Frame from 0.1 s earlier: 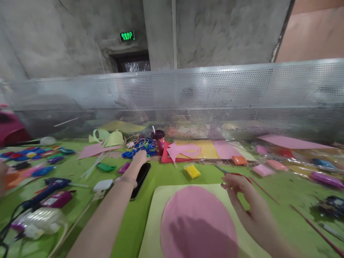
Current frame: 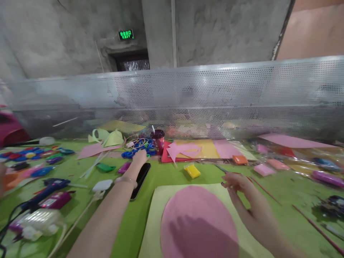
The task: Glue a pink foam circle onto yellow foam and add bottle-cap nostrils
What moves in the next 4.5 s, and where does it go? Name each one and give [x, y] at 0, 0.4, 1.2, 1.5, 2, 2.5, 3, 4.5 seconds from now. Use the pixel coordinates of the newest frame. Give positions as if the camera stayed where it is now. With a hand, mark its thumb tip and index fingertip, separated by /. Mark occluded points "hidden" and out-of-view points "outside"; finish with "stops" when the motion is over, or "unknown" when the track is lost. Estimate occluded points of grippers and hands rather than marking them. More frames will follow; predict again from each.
green bottle cap: hidden [149, 154] [175, 187] stops
blue bottle cap: hidden hidden hidden hidden hidden [142, 144] [184, 182] [179, 181]
red-handled scissors: [228, 173] [228, 173] [228, 173] [228, 173] [228, 173] [224, 174] [219, 176] [206, 201]
right hand: [231, 188]/[225, 178] [241, 174]/[238, 172] [231, 185]/[227, 187] [237, 181]/[235, 183] [249, 183]/[248, 189] unknown

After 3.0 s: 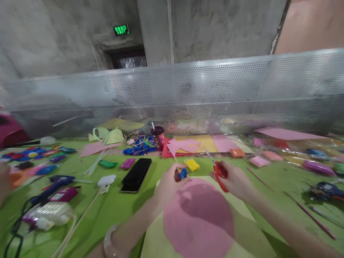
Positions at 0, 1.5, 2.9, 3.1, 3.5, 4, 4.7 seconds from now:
blue bottle cap: [183, 173] [179, 172] [183, 179] [182, 178] [182, 177] [185, 180] [186, 184]
red-handled scissors: [216, 166] [204, 188] [204, 196] [204, 196] [205, 195] [213, 183] [209, 186]
left hand: [190, 177]/[185, 168] [189, 177]/[175, 169] [190, 189]/[179, 174] [191, 189]/[179, 174] [189, 188]/[179, 173] [180, 177]/[190, 175] [180, 176]/[188, 179]
right hand: [212, 173]/[217, 174] [205, 195]/[211, 199] [209, 202]/[209, 205] [209, 201]/[210, 206] [204, 198]/[212, 203] [217, 185]/[215, 181] [213, 183]/[213, 183]

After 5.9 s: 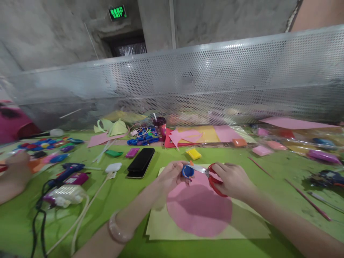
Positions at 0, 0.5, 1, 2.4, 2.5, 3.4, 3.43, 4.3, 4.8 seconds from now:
blue bottle cap: [188, 171] [186, 169] [186, 170] [186, 165] [186, 165] [185, 162] stops
red-handled scissors: [209, 173] [213, 184] [212, 169] [209, 172] stops
left hand: [181, 163]/[190, 167] [180, 161]/[188, 164] [181, 161]/[188, 165] [182, 160]/[183, 164] [182, 161]/[183, 165] [184, 160]/[184, 161] stops
right hand: [213, 173]/[213, 173] [215, 180]/[215, 181] [218, 170]/[216, 168] [213, 173]/[215, 174] [213, 173]/[215, 174] [213, 175]/[216, 179] stops

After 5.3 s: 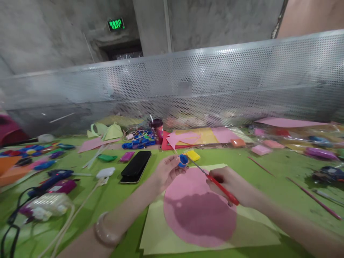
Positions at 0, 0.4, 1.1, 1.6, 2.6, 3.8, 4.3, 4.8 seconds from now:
right hand: [211, 182]/[218, 190] [213, 178]/[219, 185] [213, 175]/[218, 181] [212, 181]/[219, 189] [214, 172]/[217, 177] [208, 184]/[220, 191] [208, 187]/[221, 194] [211, 191]/[222, 199]

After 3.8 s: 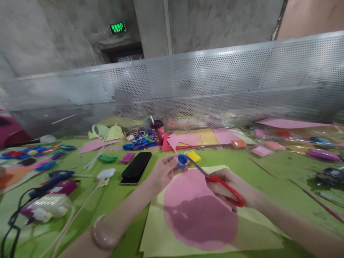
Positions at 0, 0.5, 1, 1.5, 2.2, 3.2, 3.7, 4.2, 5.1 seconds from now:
blue bottle cap: [182, 161] [181, 160] [181, 162] [184, 162] [186, 167] [182, 163] [181, 164] [180, 168] [181, 172]
red-handled scissors: [209, 178] [210, 179] [210, 181] [212, 180] [215, 180] [213, 178] [214, 179] [212, 182] [209, 185]
left hand: [179, 159]/[184, 160] [177, 158]/[184, 162] [176, 159]/[186, 161] [181, 162]/[187, 156] [182, 162]/[191, 162] [187, 169]/[191, 158] [188, 172]/[190, 155] [187, 175]/[191, 157] [187, 181]/[191, 161]
right hand: [209, 186]/[221, 193] [209, 189]/[223, 196] [212, 192]/[223, 201] [214, 191]/[226, 202] [220, 192]/[229, 200] [216, 189]/[225, 195] [218, 188]/[230, 195] [214, 192]/[226, 198] [210, 194]/[218, 197]

